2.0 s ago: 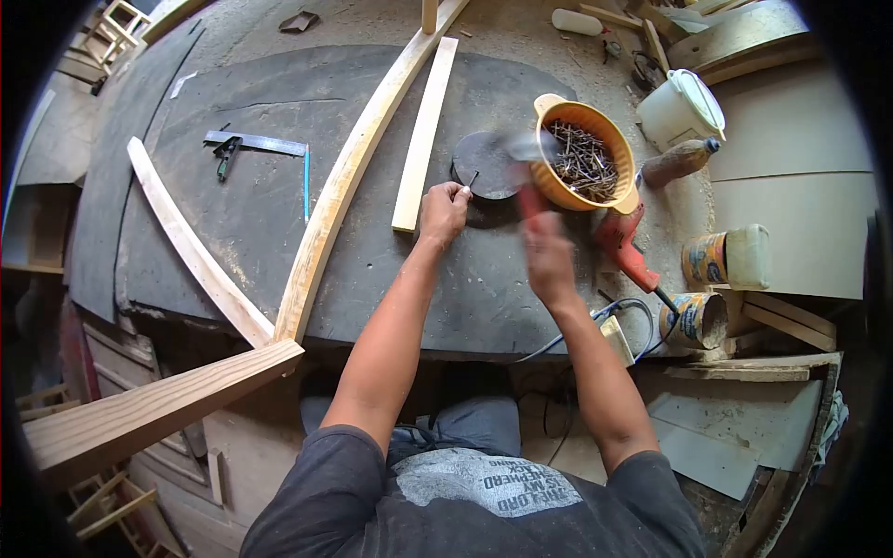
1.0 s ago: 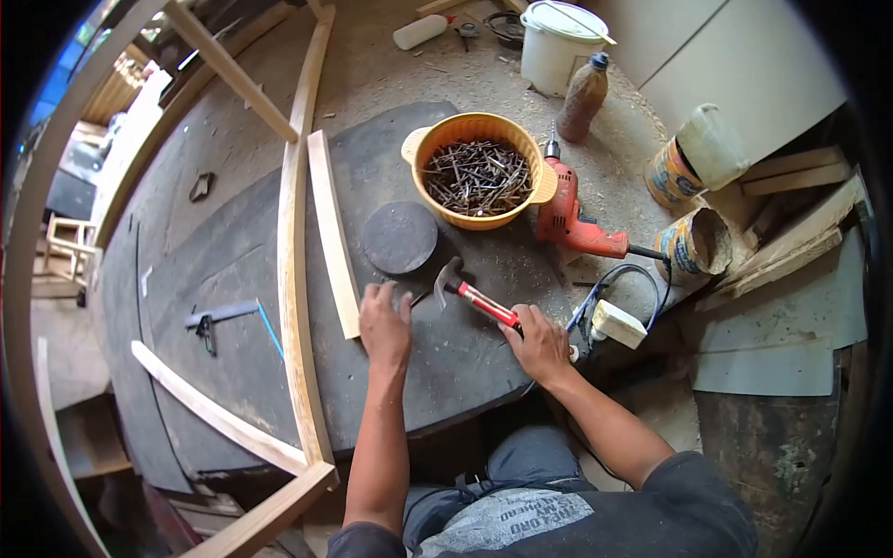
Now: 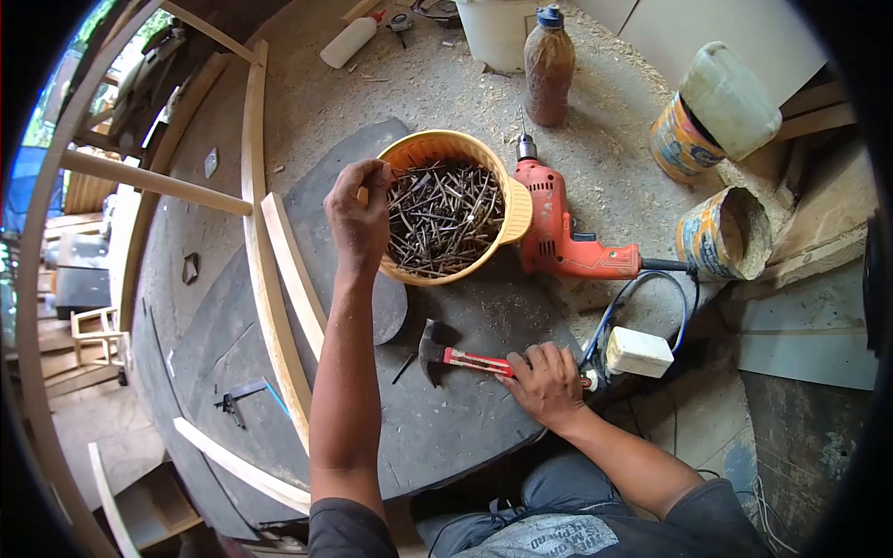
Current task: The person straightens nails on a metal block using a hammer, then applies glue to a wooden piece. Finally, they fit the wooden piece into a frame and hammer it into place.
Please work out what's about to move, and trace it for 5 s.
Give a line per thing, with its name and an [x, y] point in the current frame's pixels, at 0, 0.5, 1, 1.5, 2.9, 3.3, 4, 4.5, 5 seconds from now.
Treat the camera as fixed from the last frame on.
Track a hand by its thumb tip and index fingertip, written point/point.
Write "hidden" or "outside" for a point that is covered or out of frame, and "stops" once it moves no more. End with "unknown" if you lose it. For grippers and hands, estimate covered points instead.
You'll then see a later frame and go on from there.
red-handled claw hammer: [474, 361] [475, 360] [473, 361] [470, 362] [453, 357] [352, 388] [355, 356] [338, 351] [393, 346]
dark metal nail: [389, 173] [399, 181] [397, 158] [303, 237] [363, 333] [356, 325] [351, 337] [353, 327] [342, 357]
left hand: [383, 168]/[381, 166] [398, 190]/[389, 177] [383, 158]/[383, 150] [304, 254]/[304, 232] [348, 339]/[353, 344] [351, 333]/[361, 342] [348, 340]/[355, 350] [347, 333]/[355, 345] [329, 346]/[323, 343]
right hand: [506, 379]/[517, 363] [507, 379]/[518, 365] [506, 379]/[517, 363] [504, 381]/[512, 362] [483, 390]/[495, 374] [399, 414]/[368, 388] [406, 378]/[371, 355] [392, 385]/[357, 361] [434, 383]/[412, 344]

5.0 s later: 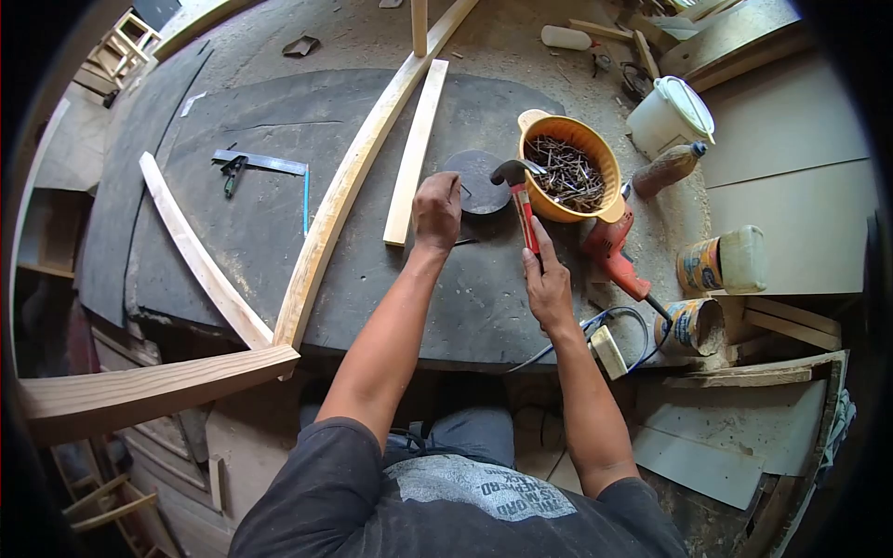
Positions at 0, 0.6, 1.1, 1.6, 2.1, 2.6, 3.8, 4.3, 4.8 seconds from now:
red-handled claw hammer: [523, 209] [528, 193] [508, 211] [499, 210] [510, 224] [522, 284] stops
dark metal nail: [465, 190] [463, 200] [463, 199] [462, 197] [463, 196] [461, 234] stops
long thin metal nail: hidden hidden hidden hidden hidden hidden hidden [607, 162] [615, 141]
left hand: [456, 176]/[450, 172] [455, 207]/[449, 218] [457, 203]/[454, 216] [455, 203]/[454, 218] [455, 203]/[453, 214] [465, 224]/[459, 212] [570, 161]/[578, 163] [604, 153]/[609, 150] [597, 133]/[597, 126]
right hand: [527, 252]/[536, 218] [529, 242]/[537, 223] [516, 242]/[527, 243] [507, 244]/[518, 247] [514, 257]/[525, 259] [539, 311]/[553, 301] [546, 305]/[556, 304] stops

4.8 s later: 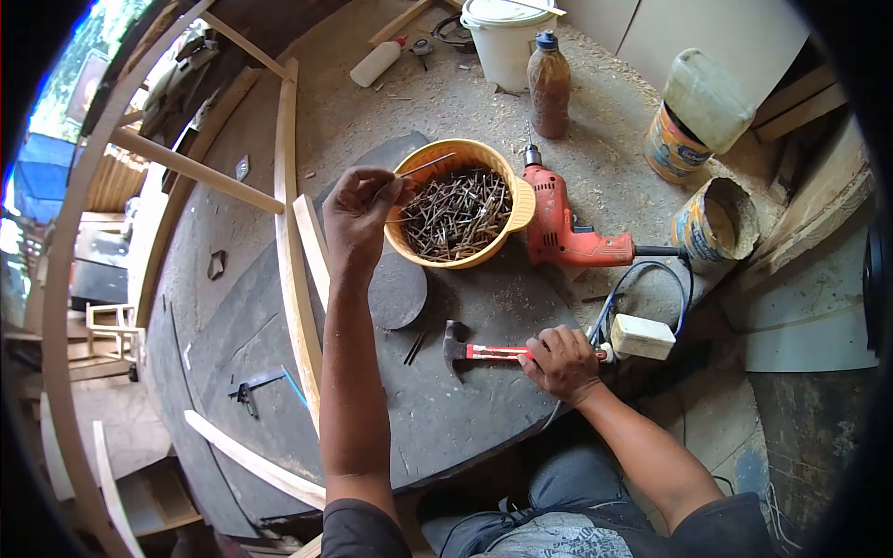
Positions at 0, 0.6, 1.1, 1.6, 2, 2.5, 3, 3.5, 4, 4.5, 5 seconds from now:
left hand: [399, 183]/[393, 175] [451, 199]/[462, 183] [411, 169]/[412, 160] [399, 178]/[403, 165] [423, 195]/[427, 177] [398, 172]/[400, 165] [393, 179]/[397, 181] [437, 177]/[449, 174] [398, 178]/[402, 171] [403, 219]/[369, 201] [467, 205]/[480, 190]
right hand: [527, 358]/[538, 348] [526, 358]/[536, 346] [526, 358]/[536, 347] [527, 358]/[536, 346] [526, 357]/[536, 345] [526, 357]/[537, 346] [526, 357]/[538, 347] [527, 357]/[537, 345] [527, 358]/[538, 347] [527, 357]/[538, 346] [490, 313]/[503, 307]

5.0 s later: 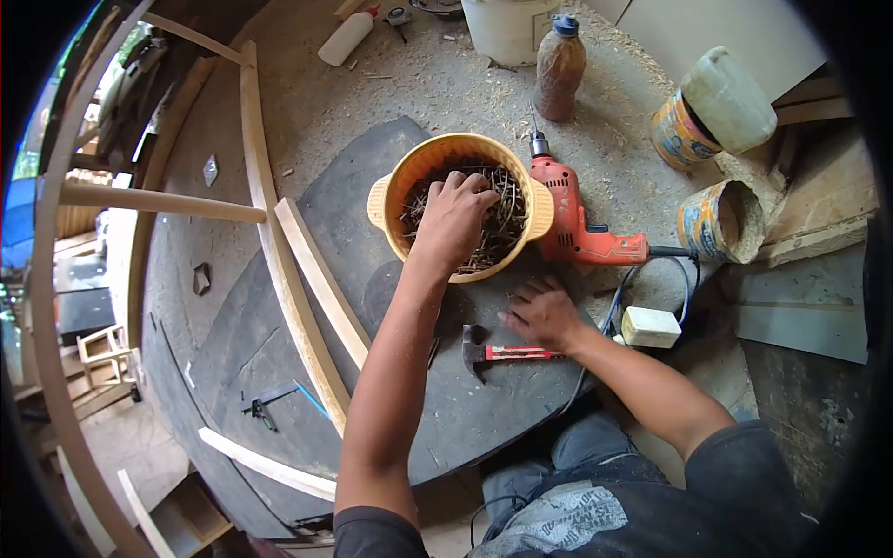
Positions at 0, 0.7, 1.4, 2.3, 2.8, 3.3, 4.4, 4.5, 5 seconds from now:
red-handled claw hammer: [513, 353] [513, 353] [513, 353] [423, 330] [413, 337] [420, 338] [434, 308] [438, 311] [446, 304]
rusty metal nail: hidden [402, 211] [389, 318] [397, 322] [403, 326] [395, 323] [393, 319] [396, 319] [391, 340]
left hand: [480, 212]/[493, 195] [377, 204]/[389, 195] [383, 337]/[379, 332] [387, 337]/[395, 339] [391, 338]/[397, 341] [390, 337]/[395, 342] [390, 338]/[396, 344] [394, 336]/[401, 342] [373, 347]/[377, 347]
right hand: [508, 317]/[520, 309] [507, 310]/[514, 290] [504, 304]/[512, 296] [436, 355]/[431, 338] [418, 360]/[408, 335] [427, 358]/[417, 334] [433, 339]/[420, 316] [448, 332]/[442, 313] [460, 328]/[455, 308]

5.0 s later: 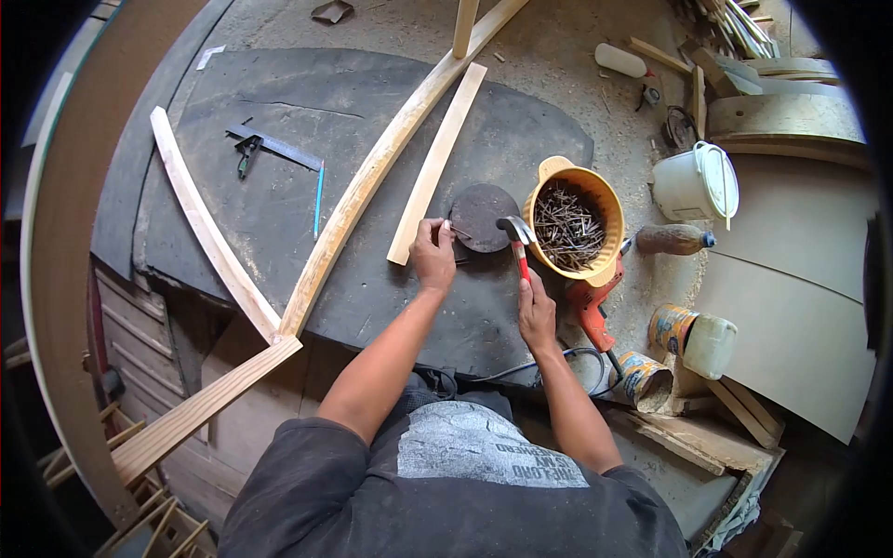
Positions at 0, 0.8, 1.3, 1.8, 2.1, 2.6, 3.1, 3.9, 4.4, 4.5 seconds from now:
red-handled claw hammer: [520, 257] [502, 266] [578, 283] [565, 266] [504, 267] [505, 269] [502, 274] [510, 288] stops
left hand: [446, 223]/[446, 225] [458, 238]/[449, 221] [460, 235]/[455, 246] [458, 232]/[453, 247] [456, 230]/[451, 244] [458, 232]/[453, 246] [457, 230]/[451, 245] [558, 220]/[555, 210] [574, 222]/[572, 217] [575, 225]/[571, 221]
right hand: [524, 280]/[525, 266] [505, 299]/[511, 288] [541, 299]/[531, 292] [535, 294]/[534, 301] [507, 288]/[518, 290] [508, 293]/[519, 298] [503, 296]/[512, 301] [517, 289]/[524, 291] stops

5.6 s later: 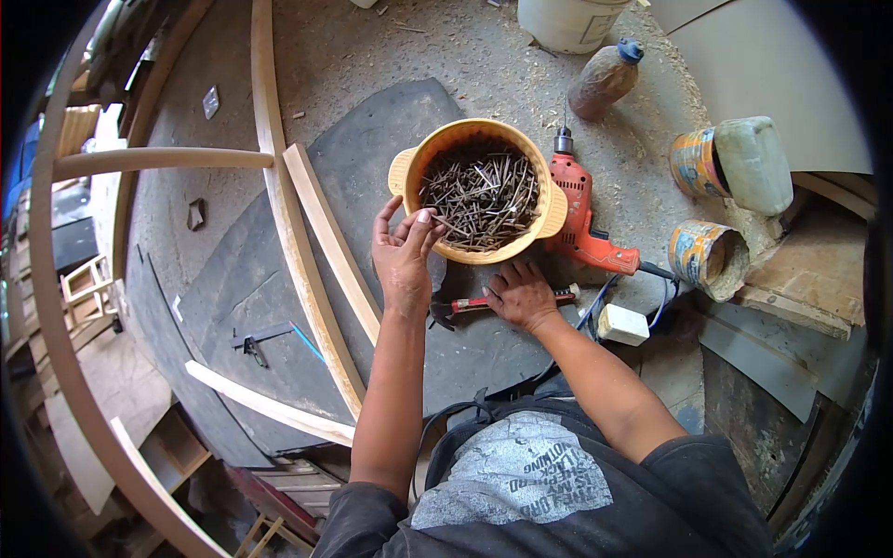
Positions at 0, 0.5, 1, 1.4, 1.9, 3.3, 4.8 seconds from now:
red-handled claw hammer: [477, 303] [475, 308] [443, 315] [421, 310] [433, 299] [414, 305] [437, 286]
metal nail: [448, 225] [388, 279] [401, 280] [397, 287] [396, 285] [395, 279] [401, 278]
left hand: [421, 211]/[411, 200] [372, 294]/[373, 293] [391, 292]/[394, 294] [392, 294]/[393, 297] [389, 293]/[392, 297] [389, 291]/[396, 297] [401, 291]/[407, 301]
right hand: [489, 294]/[497, 283] [480, 318]/[495, 295] [461, 331]/[470, 322] [438, 318]/[443, 305] [449, 312]/[452, 299] [427, 316]/[437, 305] [447, 301]/[460, 291]

